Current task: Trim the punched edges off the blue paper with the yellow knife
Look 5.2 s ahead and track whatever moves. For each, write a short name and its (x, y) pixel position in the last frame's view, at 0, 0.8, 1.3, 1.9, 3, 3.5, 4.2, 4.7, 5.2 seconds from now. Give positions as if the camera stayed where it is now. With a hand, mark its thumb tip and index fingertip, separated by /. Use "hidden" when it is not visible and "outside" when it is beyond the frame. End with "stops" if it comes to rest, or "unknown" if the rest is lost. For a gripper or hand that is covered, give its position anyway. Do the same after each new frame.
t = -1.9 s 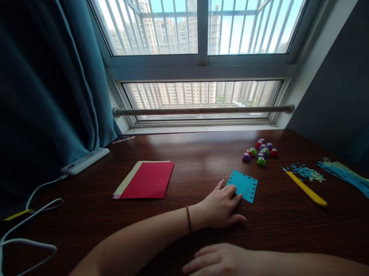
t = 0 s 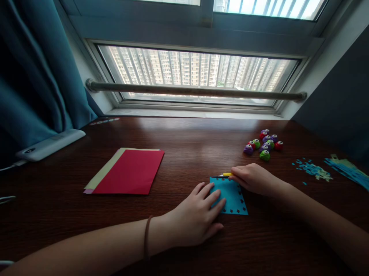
yellow utility knife: (234, 176) (233, 178) (233, 178) (233, 179) (233, 176) (238, 176) (246, 177) (259, 177) (258, 171)
left hand: (224, 228)/(228, 202) (224, 228)/(227, 201) (224, 230)/(228, 202) (227, 248)/(229, 200) stops
right hand: (232, 177)/(238, 180) (231, 180)/(237, 182) (232, 180)/(235, 182) (232, 181)/(236, 183) (232, 179)/(236, 179) (238, 180)/(242, 179) (245, 179)/(250, 180) (258, 180)/(264, 182) (255, 174)/(260, 178)

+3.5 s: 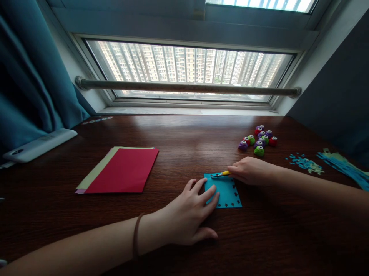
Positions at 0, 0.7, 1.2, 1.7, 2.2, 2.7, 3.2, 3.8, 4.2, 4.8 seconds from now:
blue paper square: (223, 191) (222, 191) (223, 191) (222, 191) (221, 200) (219, 201) stops
yellow utility knife: (232, 172) (241, 173) (253, 172) (252, 167) (234, 162) (237, 161) (229, 178) (225, 183) stops
punched blue paper strip: hidden hidden hidden hidden (218, 179) (221, 168) stops
left hand: (221, 241)/(223, 197) (221, 241)/(223, 198) (221, 241)/(224, 199) (221, 241)/(224, 199) (218, 242)/(220, 203) (220, 248)/(217, 205) (225, 273)/(219, 207) (224, 269)/(219, 207) (223, 270)/(219, 207) (224, 273)/(219, 206)
right hand: (232, 176)/(236, 175) (239, 175)/(244, 176) (252, 175)/(258, 177) (248, 169)/(254, 174) (224, 174)/(234, 167) (228, 166)/(237, 168) (226, 180)/(229, 182) (224, 184)/(228, 186) (227, 184)/(228, 186) (224, 182)/(227, 184)

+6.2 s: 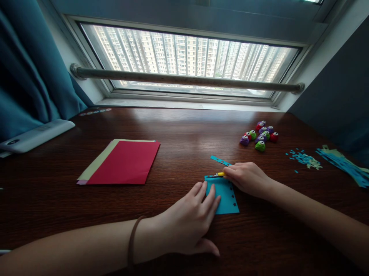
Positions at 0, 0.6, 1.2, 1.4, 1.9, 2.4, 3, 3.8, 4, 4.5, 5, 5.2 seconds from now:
yellow utility knife: (227, 175) (226, 175) (229, 176) (232, 176) (240, 177) (249, 177) (252, 178) (229, 165) (219, 171) (224, 164) (231, 160) (233, 160)
punched blue paper strip: hidden hidden hidden hidden hidden hidden (217, 178) (217, 178) (212, 178) (216, 172) (225, 170) (225, 167)
right hand: (226, 176)/(230, 178) (227, 176)/(230, 178) (232, 177)/(233, 179) (234, 177)/(235, 179) (243, 177)/(243, 179) (250, 177)/(252, 180) (254, 179)/(255, 182) (224, 173)/(227, 172) (212, 180)/(214, 176) (214, 172)/(218, 173) (219, 160)/(223, 163) (220, 158)/(224, 161)

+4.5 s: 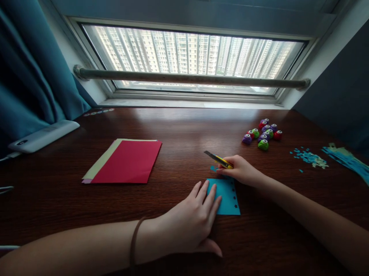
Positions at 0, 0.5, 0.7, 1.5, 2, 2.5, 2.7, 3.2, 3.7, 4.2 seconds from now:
blue paper square: (223, 197) (223, 196) (223, 197) (221, 194) (217, 193) stops
yellow utility knife: (225, 163) (233, 159) (235, 159) (239, 147) (225, 178) (222, 179) (221, 179) (223, 179) (239, 179) (254, 180)
punched blue paper strip: (218, 171) (227, 169) (227, 166) (233, 161) stops
left hand: (225, 260)/(222, 198) (225, 260)/(222, 198) (225, 259)/(222, 198) (227, 261)/(220, 197) (226, 257)/(216, 197) (226, 255)/(215, 198) (226, 254)/(216, 198) stops
right hand: (216, 171)/(220, 172) (220, 160)/(225, 163) (221, 157)/(226, 160) (230, 152)/(229, 152) (225, 181)/(230, 184) (225, 180)/(227, 184) (226, 180)/(226, 184) (228, 180)/(227, 184) (245, 179)/(244, 183) (256, 181)/(258, 186)

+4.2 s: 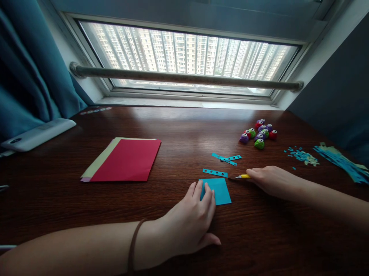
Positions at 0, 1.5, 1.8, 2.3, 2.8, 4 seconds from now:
yellow utility knife: (251, 177) (306, 185) (305, 185) (310, 188) stops
punched blue paper strip: (215, 172) (215, 172) (215, 172) (214, 175) (228, 159) (226, 155)
right hand: (252, 178)/(254, 182) (302, 178)/(298, 177) (294, 174)/(294, 172) (214, 175)/(216, 173) (230, 159)/(230, 154) (231, 161)/(233, 158)

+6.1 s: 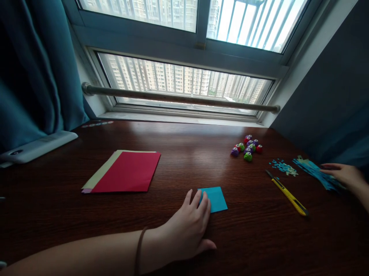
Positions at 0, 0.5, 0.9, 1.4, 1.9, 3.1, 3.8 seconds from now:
blue paper square: (213, 199) (213, 199) (213, 199) (213, 199) (213, 199) (213, 199) (212, 191)
bunch of small colorful toys: (247, 147) (247, 147) (248, 145) (241, 146) (216, 147) (204, 143) (208, 143)
left hand: (219, 249)/(212, 202) (221, 243)/(216, 194) (257, 173)/(238, 145) (254, 161)/(246, 146) (217, 158)/(220, 144) (197, 154)/(194, 130) (205, 233)/(216, 213)

